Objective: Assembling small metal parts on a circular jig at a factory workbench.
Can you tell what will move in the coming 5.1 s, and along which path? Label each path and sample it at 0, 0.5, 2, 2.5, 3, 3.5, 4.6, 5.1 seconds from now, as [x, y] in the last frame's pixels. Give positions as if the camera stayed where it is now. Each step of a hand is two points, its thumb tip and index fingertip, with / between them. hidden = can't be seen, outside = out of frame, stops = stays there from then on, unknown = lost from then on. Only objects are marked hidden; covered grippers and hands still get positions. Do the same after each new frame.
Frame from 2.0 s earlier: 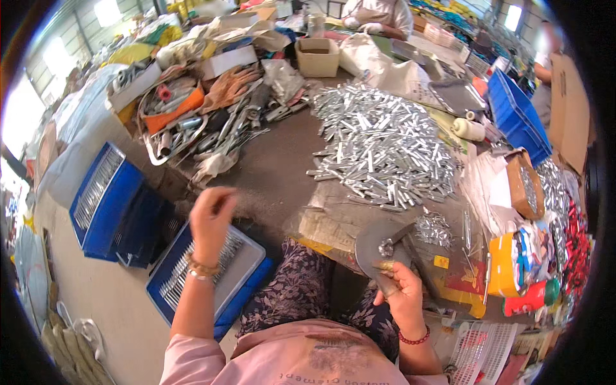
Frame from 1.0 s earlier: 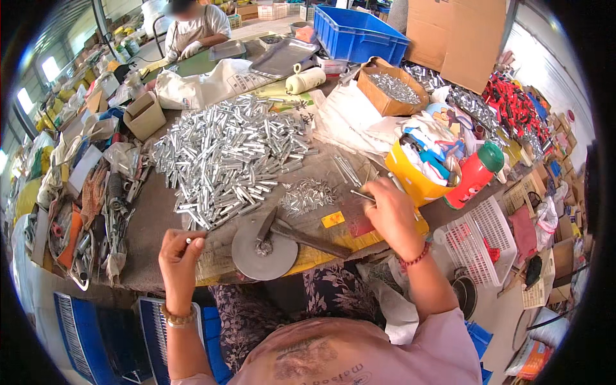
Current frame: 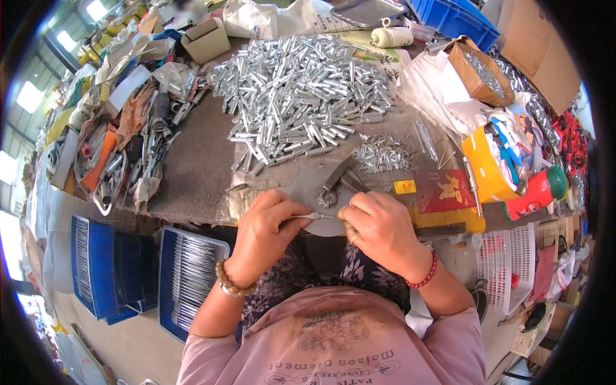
short silver metal sleeve: [304, 217] [312, 218] [315, 218] stops
thin metal rod: [329, 217] [327, 218] [342, 215] [336, 218] [338, 220] [337, 219] [333, 218] [339, 218]
right hand: [351, 227]/[349, 220] [348, 222]/[343, 218] [391, 175]/[394, 168] [356, 212]/[352, 208] [349, 209]/[347, 206] [353, 221]/[350, 214] [330, 216]/[309, 194] [324, 217]/[296, 189]

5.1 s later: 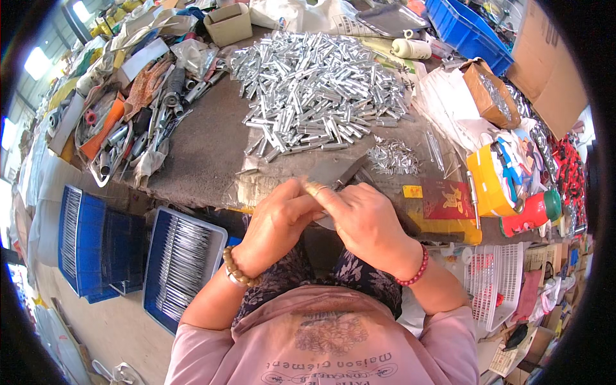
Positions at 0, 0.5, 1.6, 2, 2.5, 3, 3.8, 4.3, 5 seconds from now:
short silver metal sleeve: [326, 211] [326, 211] [324, 216] [323, 216] [270, 205] [166, 288] hidden hidden hidden
thin metal rod: [347, 214] [353, 214] [342, 226] [334, 243] [287, 245] [184, 300] hidden hidden hidden
short silver metal sleeve: hidden hidden hidden hidden hidden hidden hidden [248, 145] [309, 203]
left hand: [317, 214]/[318, 207] [315, 215]/[318, 206] [313, 222]/[320, 208] [312, 229]/[305, 197] [274, 223]/[253, 196] [171, 288]/[162, 287] [175, 197]/[174, 194] [242, 153]/[244, 136] [310, 209]/[309, 198]
right hand: [334, 212]/[312, 179] [382, 206]/[375, 177] [356, 238]/[361, 231] [338, 264]/[337, 251] [348, 244]/[346, 218] [366, 204]/[365, 183] [348, 227]/[342, 212] [419, 196]/[422, 181] [445, 170]/[455, 150]

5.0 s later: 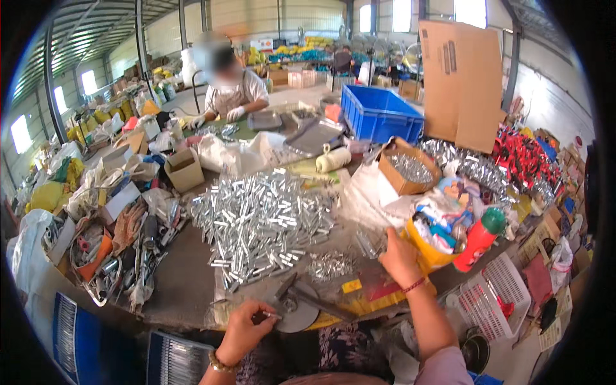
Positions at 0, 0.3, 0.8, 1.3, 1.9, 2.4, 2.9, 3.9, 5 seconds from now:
short silver metal sleeve: [271, 315] [267, 313] [278, 317] [277, 320] [280, 320] [281, 320] stops
thin metal rod: hidden [367, 244] [289, 314] [290, 317] [290, 317] [302, 315] [302, 315] [295, 318] [299, 315]
right hand: [386, 250]/[389, 229] [366, 249]/[365, 238] [303, 320]/[301, 317] [306, 318]/[304, 316] [306, 319]/[302, 316] [338, 281]/[335, 277] [329, 287]/[325, 282] [294, 318]/[292, 312] [328, 320]/[308, 307]

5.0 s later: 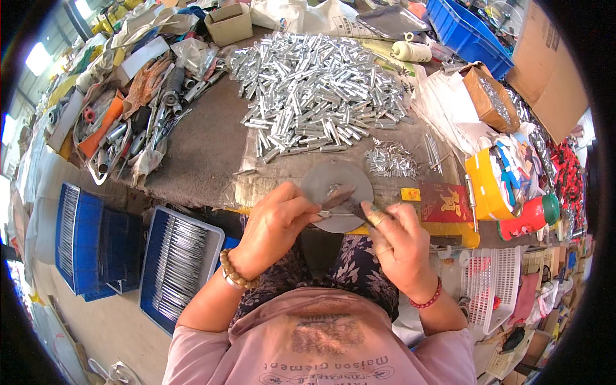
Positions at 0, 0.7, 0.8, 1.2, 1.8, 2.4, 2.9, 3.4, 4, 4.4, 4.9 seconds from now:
small hammer with dark handle: [358, 210] [365, 189] stops
short silver metal sleeve: [323, 214] [321, 211] [320, 214] [300, 211] [161, 289] hidden hidden hidden hidden hidden hidden
thin metal rod: [343, 215] [334, 239] [331, 242] [313, 244] [179, 301] hidden hidden hidden hidden hidden hidden
short silver metal sleeve: hidden hidden hidden hidden hidden hidden [265, 149] [262, 161] [283, 173] [291, 164] [315, 209]
thin metal rod: hidden hidden hidden hidden hidden hidden hidden [440, 167] [422, 191] [345, 214] [337, 213]
left hand: [312, 218]/[313, 209] [312, 226]/[311, 202] [312, 230]/[306, 204] [304, 228]/[283, 199] [166, 290]/[157, 288] [147, 264]/[143, 266] [268, 161]/[265, 143] [262, 171]/[258, 149] [271, 178]/[273, 164] [286, 176]/[288, 163] [314, 216]/[313, 203]
right hand: [376, 231]/[362, 208] [342, 258]/[343, 245] [338, 262]/[338, 249] [328, 263]/[324, 243] [336, 239]/[333, 219] [328, 255]/[319, 242] [335, 263]/[326, 248] [441, 175]/[441, 166] [420, 197]/[424, 189] [359, 222]/[359, 217] [355, 221]/[355, 219]

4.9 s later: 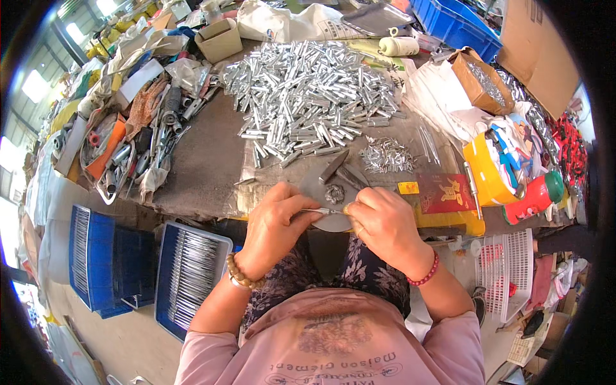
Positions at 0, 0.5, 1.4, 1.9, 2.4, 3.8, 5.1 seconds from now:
small hammer with dark handle: [349, 178] [349, 178] [349, 178] [349, 178] [349, 178] [349, 178] [358, 214]
thin metal rod: [337, 213] [335, 210] [348, 215] [348, 215] [350, 213] hidden [341, 215]
right hand: [355, 220]/[355, 217] [353, 219]/[351, 213] [414, 176]/[416, 172] [413, 174]/[415, 169] [417, 176]/[418, 167] [336, 217]/[319, 188] [381, 237]/[361, 212]

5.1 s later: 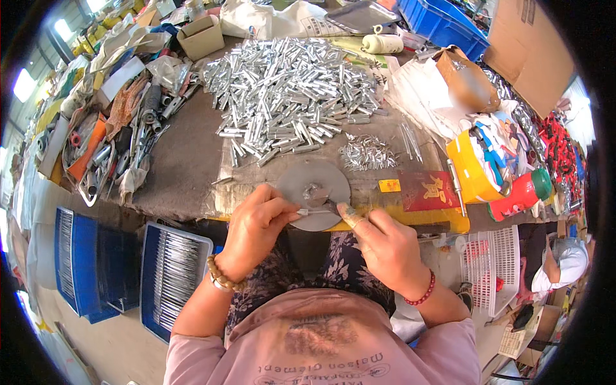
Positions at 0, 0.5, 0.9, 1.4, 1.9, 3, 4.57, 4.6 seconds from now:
small hammer with dark handle: [339, 211] [309, 191] [326, 180] [328, 177] [330, 178] [336, 178] [353, 185] [353, 185]
short silver metal sleeve: [302, 212] [280, 210] hidden hidden hidden hidden [215, 229] [203, 238]
thin metal rod: [321, 212] [304, 206] [292, 202] [297, 201] [291, 197] [299, 197] [230, 250] [222, 260]
left hand: [293, 218]/[293, 206] [272, 214]/[274, 207] [274, 201]/[273, 197] [277, 196]/[276, 191] [270, 196]/[269, 191] [276, 192]/[274, 188] [222, 241]/[207, 225] [209, 249]/[196, 235]
right hand: [364, 235]/[342, 209] [335, 215]/[323, 193] [322, 213]/[328, 207] [319, 208]/[324, 202] [320, 207]/[324, 201] [322, 206]/[329, 201] [308, 260]/[299, 240] [306, 259]/[298, 239]

